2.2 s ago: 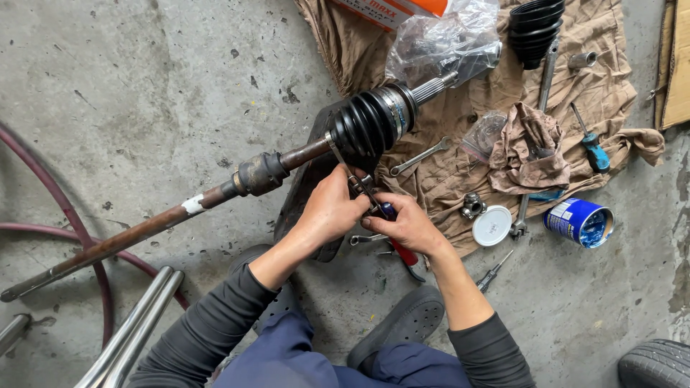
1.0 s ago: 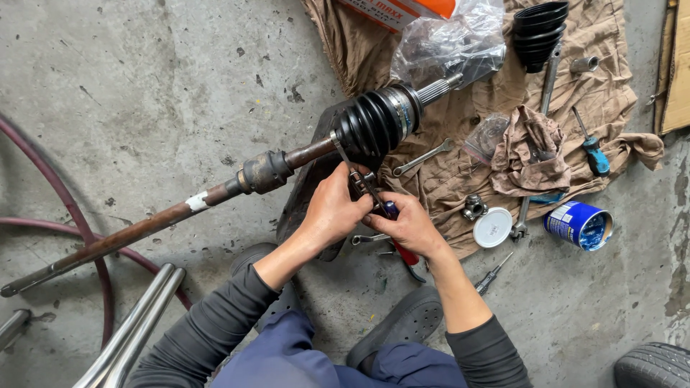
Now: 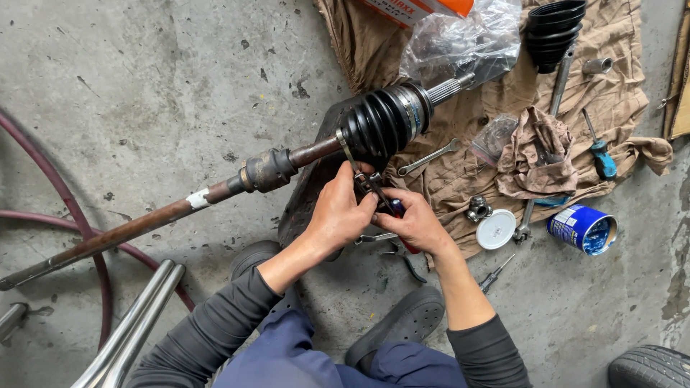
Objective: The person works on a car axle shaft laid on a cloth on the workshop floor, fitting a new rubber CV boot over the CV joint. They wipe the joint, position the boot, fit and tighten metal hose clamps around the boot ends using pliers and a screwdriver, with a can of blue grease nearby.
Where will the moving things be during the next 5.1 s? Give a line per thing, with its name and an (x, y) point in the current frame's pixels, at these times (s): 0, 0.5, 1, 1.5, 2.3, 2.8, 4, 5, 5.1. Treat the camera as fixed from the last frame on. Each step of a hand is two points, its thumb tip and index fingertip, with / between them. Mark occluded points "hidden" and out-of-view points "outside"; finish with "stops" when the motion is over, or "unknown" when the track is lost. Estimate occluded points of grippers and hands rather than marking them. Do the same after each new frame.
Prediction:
left hand: (372, 193)/(364, 169) (374, 192)/(367, 168) (372, 190)/(365, 169) (372, 191)/(364, 169) (370, 192)/(362, 169) (371, 196)/(364, 170) (374, 195)/(370, 174) (361, 206)/(357, 196) (362, 206)/(357, 196)
right hand: (374, 217)/(370, 199) (375, 216)/(370, 201) (373, 214)/(372, 201) (371, 214)/(370, 199) (371, 214)/(370, 200) (370, 217)/(369, 202) (369, 215)/(370, 209) (380, 205)/(369, 197) (382, 205)/(371, 198)

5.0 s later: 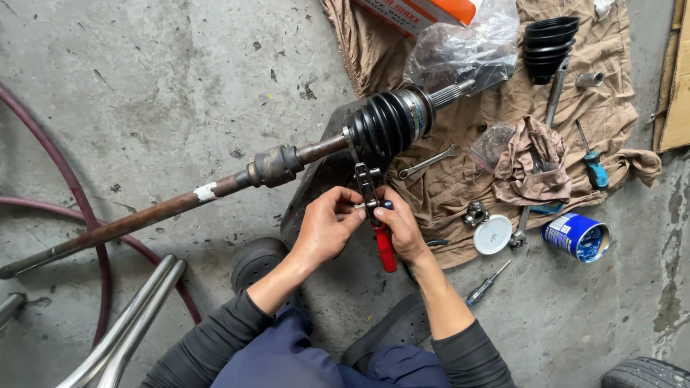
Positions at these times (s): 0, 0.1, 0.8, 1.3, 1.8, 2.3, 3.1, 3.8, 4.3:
left hand: (362, 210)/(358, 200) (362, 210)/(358, 200) (359, 192)/(351, 174) (338, 121)/(336, 99) (350, 138)/(347, 125) (351, 141)/(347, 125) (352, 145)/(347, 123) (350, 143)/(346, 123) (341, 157)/(338, 140)
right hand: (380, 209)/(370, 202) (382, 209)/(371, 203) (373, 205)/(371, 188) (375, 206)/(373, 188) (375, 204)/(374, 186) (371, 204)/(375, 183) (372, 202)/(374, 181) (374, 203)/(377, 182) (373, 196)/(371, 188)

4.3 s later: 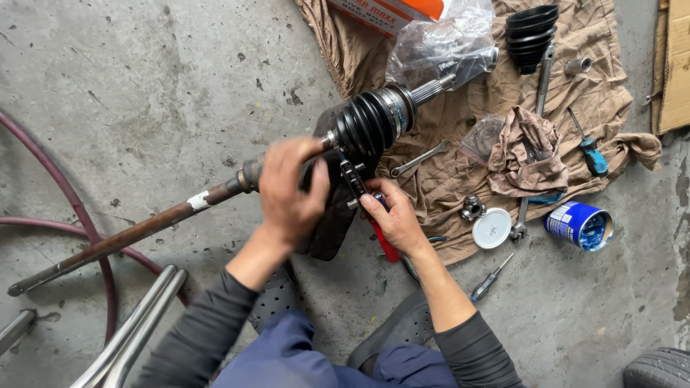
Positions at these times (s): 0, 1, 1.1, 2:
red-handled band clamp tensioning tool: (365, 206) (358, 213) (358, 215) (353, 213)
left hand: (323, 160)/(318, 144) (352, 190)/(358, 191) (351, 191)/(358, 187) (352, 202)/(348, 204)
right hand: (363, 198)/(362, 190) (355, 204)/(359, 186) (356, 207)/(359, 187) (339, 155)/(337, 157)

